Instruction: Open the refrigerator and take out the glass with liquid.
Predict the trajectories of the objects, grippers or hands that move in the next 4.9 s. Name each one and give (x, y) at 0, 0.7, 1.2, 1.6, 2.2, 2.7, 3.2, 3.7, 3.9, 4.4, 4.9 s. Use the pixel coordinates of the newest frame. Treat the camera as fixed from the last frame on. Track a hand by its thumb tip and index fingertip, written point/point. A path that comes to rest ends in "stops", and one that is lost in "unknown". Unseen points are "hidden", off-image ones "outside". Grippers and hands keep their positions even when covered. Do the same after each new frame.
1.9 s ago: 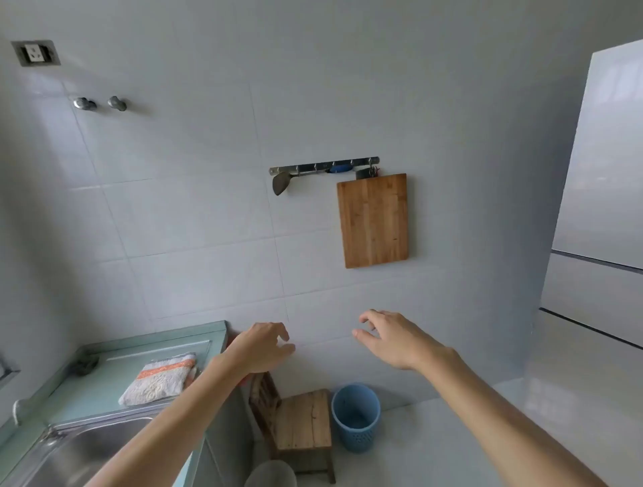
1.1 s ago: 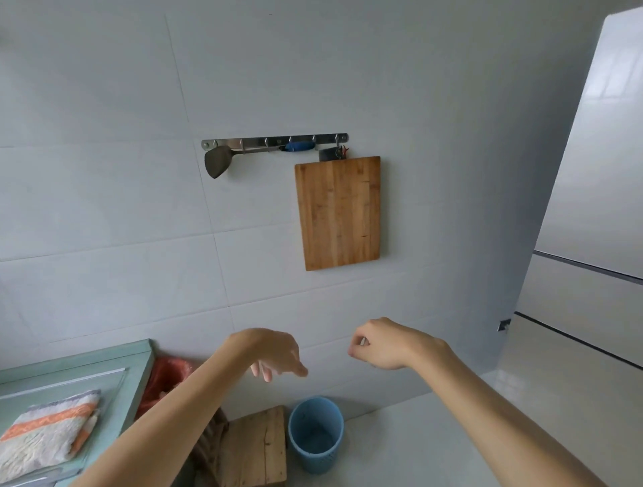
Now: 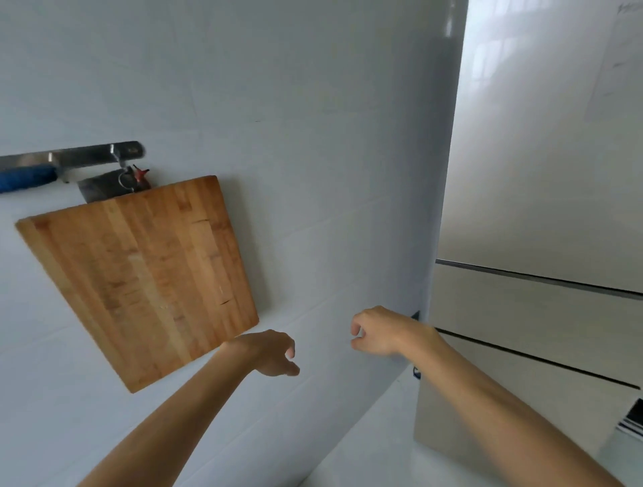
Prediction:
upper refrigerator door: (548, 136) (548, 136) (548, 136) (531, 103) (559, 119) (621, 149) outside outside stops
left hand: (300, 366)/(294, 351) (410, 267)/(411, 262) (438, 212)/(440, 200) (448, 205)/(451, 199) (443, 217)/(447, 216) (448, 241)/(455, 237) (451, 213)/(457, 210) (498, 150)/(503, 148) (512, 139)/(516, 138) (547, 90)/(549, 101) (557, 88)/(565, 103)
right hand: (354, 339)/(354, 331) (447, 265)/(445, 261) (439, 188)/(433, 173) (438, 187)/(450, 179) (449, 200)/(456, 199) (451, 228)/(453, 218) (477, 201)/(493, 191) (529, 142)/(534, 144) (544, 131)/(544, 133) (578, 95)/(581, 102) (562, 112)/(573, 104)

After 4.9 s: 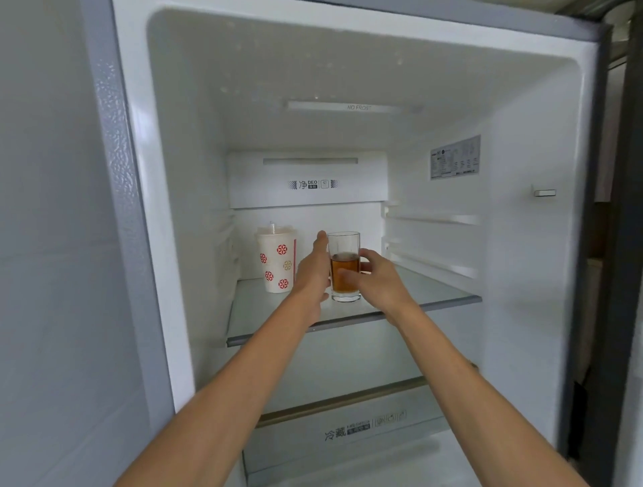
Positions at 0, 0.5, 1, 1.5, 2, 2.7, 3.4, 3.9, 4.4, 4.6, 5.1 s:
upper refrigerator door: (625, 281) (625, 281) (625, 281) (625, 281) (625, 281) (625, 281) outside outside hidden hidden hidden
clear faceted drinking glass: (345, 266) (356, 259) (352, 335) outside outside hidden hidden hidden hidden hidden hidden
left hand: (322, 234)/(337, 253) (332, 236)/(341, 244) (353, 288)/(360, 311) outside unknown
right hand: (340, 270)/(347, 255) (352, 266)/(356, 247) (353, 354)/(361, 309) outside outside unknown

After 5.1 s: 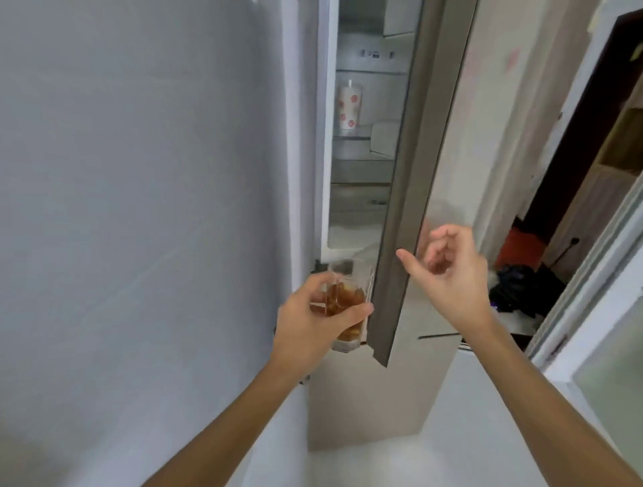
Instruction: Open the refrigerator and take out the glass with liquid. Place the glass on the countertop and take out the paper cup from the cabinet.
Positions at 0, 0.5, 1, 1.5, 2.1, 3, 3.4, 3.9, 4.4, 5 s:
upper refrigerator door: (452, 161) (396, 144) (377, 150) (393, 173) (393, 173) (393, 173) (393, 173) hidden hidden hidden
clear faceted drinking glass: (345, 306) (279, 258) (283, 252) (311, 265) (352, 271) (530, 305) (632, 320) outside outside outside
left hand: (371, 307)/(344, 279) (297, 258)/(273, 243) (299, 249)/(275, 235) (323, 269)/(308, 251) (359, 281)/(353, 258) (532, 319)/(537, 297) (634, 333)/(642, 313) outside outside outside
right hand: (401, 253)/(430, 240) (319, 200)/(337, 222) (309, 187)/(318, 210) (340, 268)/(319, 294) (379, 289)/(353, 299) (555, 339)/(519, 335) outside/(612, 353) outside outside outside

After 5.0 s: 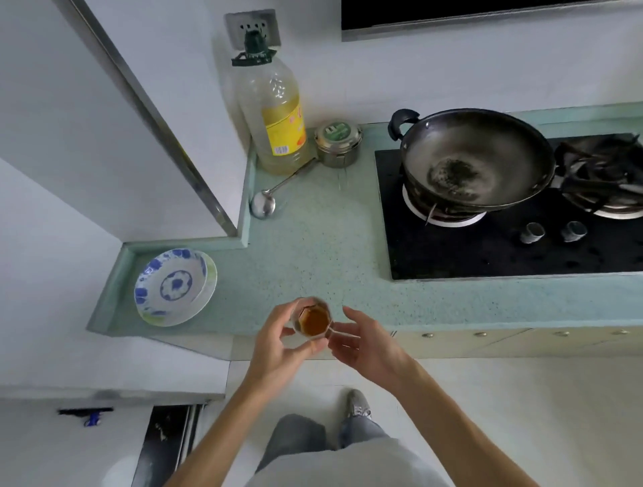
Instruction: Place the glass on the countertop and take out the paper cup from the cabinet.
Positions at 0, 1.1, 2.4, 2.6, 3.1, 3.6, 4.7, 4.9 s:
clear faceted drinking glass: (312, 319) (301, 245) stops
pale green cabinet door: (196, 346) (196, 346) (196, 346) (196, 346) (241, 344) (212, 360) (174, 376) (158, 391)
pale green cabinet door: (244, 348) (244, 348) (244, 348) (244, 348) (276, 349) (326, 384) (404, 395) (430, 384)
left hand: (328, 342)/(312, 302) (304, 257)/(300, 233) (236, 336)/(235, 337) (237, 330)/(239, 330) (234, 339)/(235, 336) (203, 421)/(210, 413) (135, 471)/(124, 442) (188, 457)/(191, 425)
right hand: (341, 312)/(330, 329) (318, 246)/(309, 260) (284, 347)/(280, 344) (276, 340)/(276, 335) (266, 352)/(263, 331) (286, 442)/(288, 409) outside outside/(349, 467)

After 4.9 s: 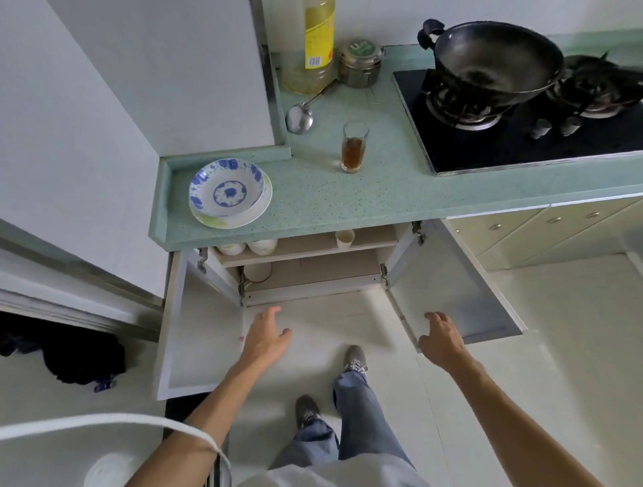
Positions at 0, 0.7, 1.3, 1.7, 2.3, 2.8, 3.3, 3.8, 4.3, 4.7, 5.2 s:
white paper cup: (345, 238) (345, 238) (345, 237) (352, 243) (359, 223) (338, 196) stops
pale green cabinet door: (201, 321) (201, 321) (201, 321) (201, 321) (201, 321) (201, 321) (201, 321) (205, 325) (232, 295) (236, 288) (257, 293)
pale green cabinet door: (450, 286) (450, 286) (450, 286) (450, 286) (450, 286) (450, 286) (450, 286) (450, 286) (450, 286) (435, 291) (385, 276)
left hand: (286, 331)/(278, 310) (334, 276)/(326, 268) (337, 250)/(335, 239) (351, 256)/(342, 239) (365, 245)/(352, 220) (351, 210)/(327, 191) (275, 273)/(263, 253) (199, 343)/(174, 339) (280, 292)/(264, 293) (283, 272)/(278, 274) (296, 264)/(299, 263)
right hand: (427, 342)/(428, 318) (364, 283)/(367, 272) (351, 252)/(353, 242) (358, 262)/(358, 248) (367, 253)/(365, 230) (355, 228)/(346, 201) (358, 273)/(353, 245) (321, 309)/(322, 280) (452, 319)/(445, 286) (470, 325)/(503, 299) (373, 288)/(370, 280)

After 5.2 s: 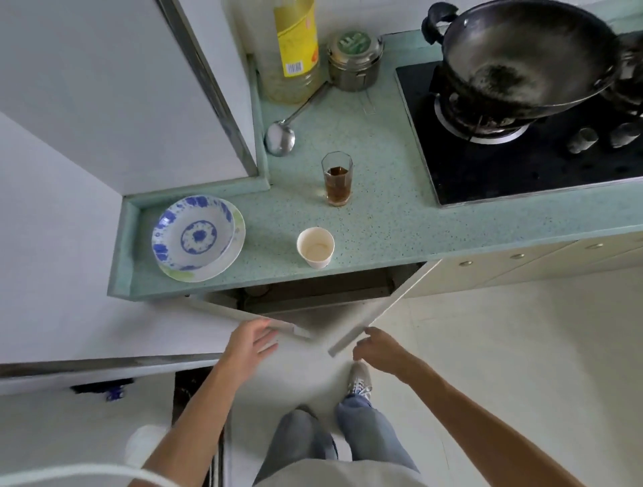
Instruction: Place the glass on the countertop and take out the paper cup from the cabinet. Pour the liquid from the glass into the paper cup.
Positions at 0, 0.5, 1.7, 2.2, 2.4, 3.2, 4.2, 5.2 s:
clear faceted drinking glass: (338, 179) (338, 179) (338, 179) (338, 179) (336, 176) (378, 197) (399, 212) (389, 199)
white paper cup: (315, 247) (315, 247) (332, 237) (376, 183) stops
pale green cabinet door: (251, 317) (269, 307) hidden hidden hidden hidden hidden hidden
pale green cabinet door: (387, 304) (359, 285) hidden hidden hidden hidden hidden hidden
left hand: (269, 324)/(273, 323) (283, 317)/(284, 313) (310, 250)/(325, 217) (352, 187)/(323, 154) (357, 184)/(334, 159) (396, 212)/(376, 175) (404, 196)/(397, 207) (387, 176)/(386, 198)
right hand: (357, 356)/(358, 340) (325, 317)/(329, 284) (323, 257)/(341, 224) (367, 204)/(383, 178) (370, 207)/(382, 178) (372, 224)/(388, 188) (387, 223)/(398, 209) (377, 206)/(391, 187)

